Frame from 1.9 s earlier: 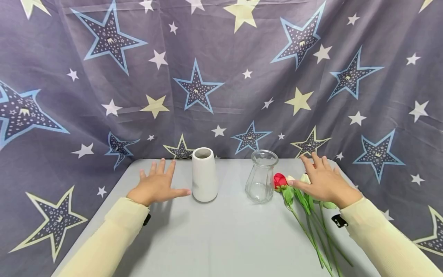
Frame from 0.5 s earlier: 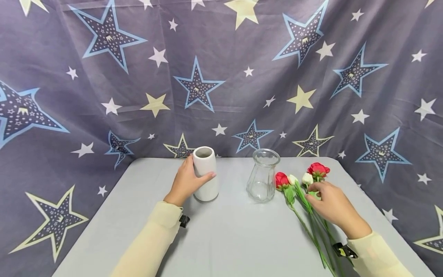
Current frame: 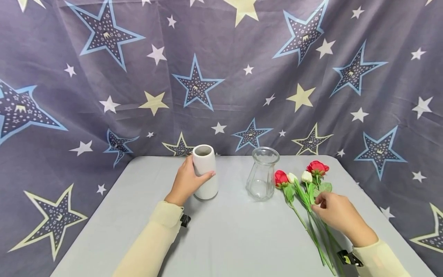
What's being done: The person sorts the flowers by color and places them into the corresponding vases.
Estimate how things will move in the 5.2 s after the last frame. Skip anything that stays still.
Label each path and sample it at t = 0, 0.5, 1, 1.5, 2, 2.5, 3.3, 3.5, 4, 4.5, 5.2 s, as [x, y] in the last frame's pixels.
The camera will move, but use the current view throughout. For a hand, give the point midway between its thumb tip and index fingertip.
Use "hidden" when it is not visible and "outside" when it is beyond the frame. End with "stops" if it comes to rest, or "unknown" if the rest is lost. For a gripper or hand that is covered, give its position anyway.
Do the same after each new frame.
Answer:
white tulip with green leaves: [306, 203] [306, 203] [306, 203] [306, 203] [307, 204] [308, 203] [311, 193] [309, 189] [307, 180] [301, 168] [296, 159]
right hand: [306, 205] [308, 214] [307, 220] [308, 219] [311, 220] [314, 216] [309, 202] [308, 199] [304, 191] [298, 182] [291, 172]

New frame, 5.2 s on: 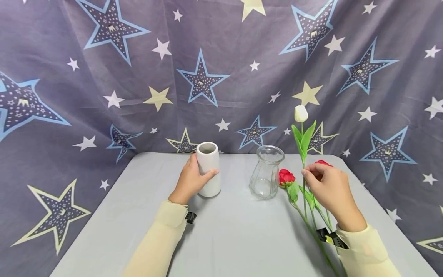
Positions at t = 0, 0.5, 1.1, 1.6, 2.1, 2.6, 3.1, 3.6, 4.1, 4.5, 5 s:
white tulip with green leaves: [303, 158] [300, 150] [289, 145] [280, 138] [273, 136] [265, 131] [262, 130] [259, 127] [256, 118] [254, 115] [243, 115]
right hand: [297, 171] [292, 163] [281, 158] [270, 150] [262, 147] [255, 141] [249, 141] [244, 138] [238, 130] [234, 127] [225, 126]

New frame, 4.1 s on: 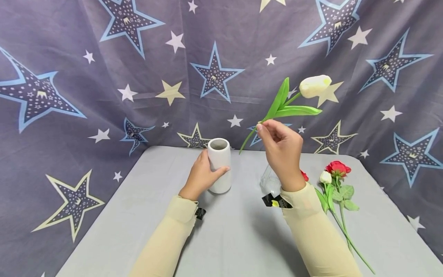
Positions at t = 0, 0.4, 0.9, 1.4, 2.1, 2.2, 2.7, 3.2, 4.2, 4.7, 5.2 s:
white tulip with green leaves: [271, 115] [269, 112] [259, 111] [247, 116] [234, 126] [234, 127] [226, 131] [213, 136] [208, 137] [209, 141] [211, 142]
right hand: [253, 127] [248, 123] [239, 122] [230, 127] [222, 136] [222, 137] [218, 142] [213, 147] stops

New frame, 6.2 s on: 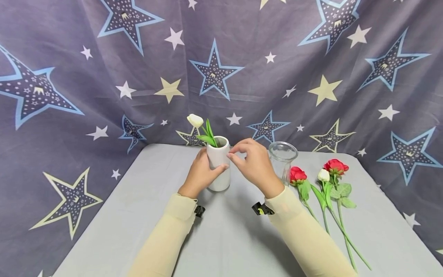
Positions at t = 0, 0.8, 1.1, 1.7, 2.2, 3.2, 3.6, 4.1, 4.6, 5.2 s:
right hand: [223, 154] [238, 163] [242, 165] [252, 173] [264, 178] [300, 172] [310, 173] [320, 186] [326, 199] [328, 208]

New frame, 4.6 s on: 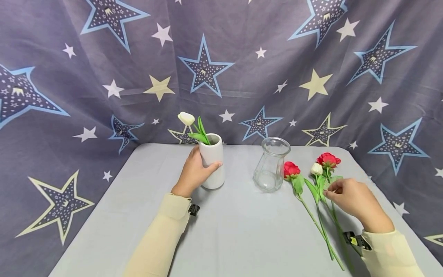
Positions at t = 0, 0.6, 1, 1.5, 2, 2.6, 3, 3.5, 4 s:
right hand: [318, 193] [321, 201] [321, 207] [321, 208] [322, 208] [324, 208] [323, 211] [327, 207] [324, 198]

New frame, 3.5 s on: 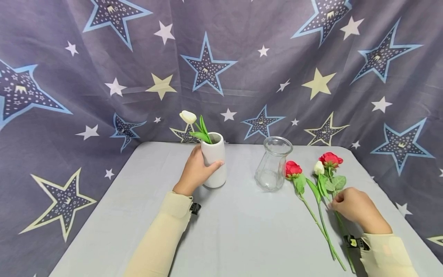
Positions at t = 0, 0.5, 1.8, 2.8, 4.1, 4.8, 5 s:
white tulip with green leaves: [326, 195] [330, 188] [329, 165] [329, 151] [309, 136] [301, 133] [299, 133]
right hand: [329, 206] [326, 198] [323, 175] [320, 161] [299, 145] [291, 143] [289, 143]

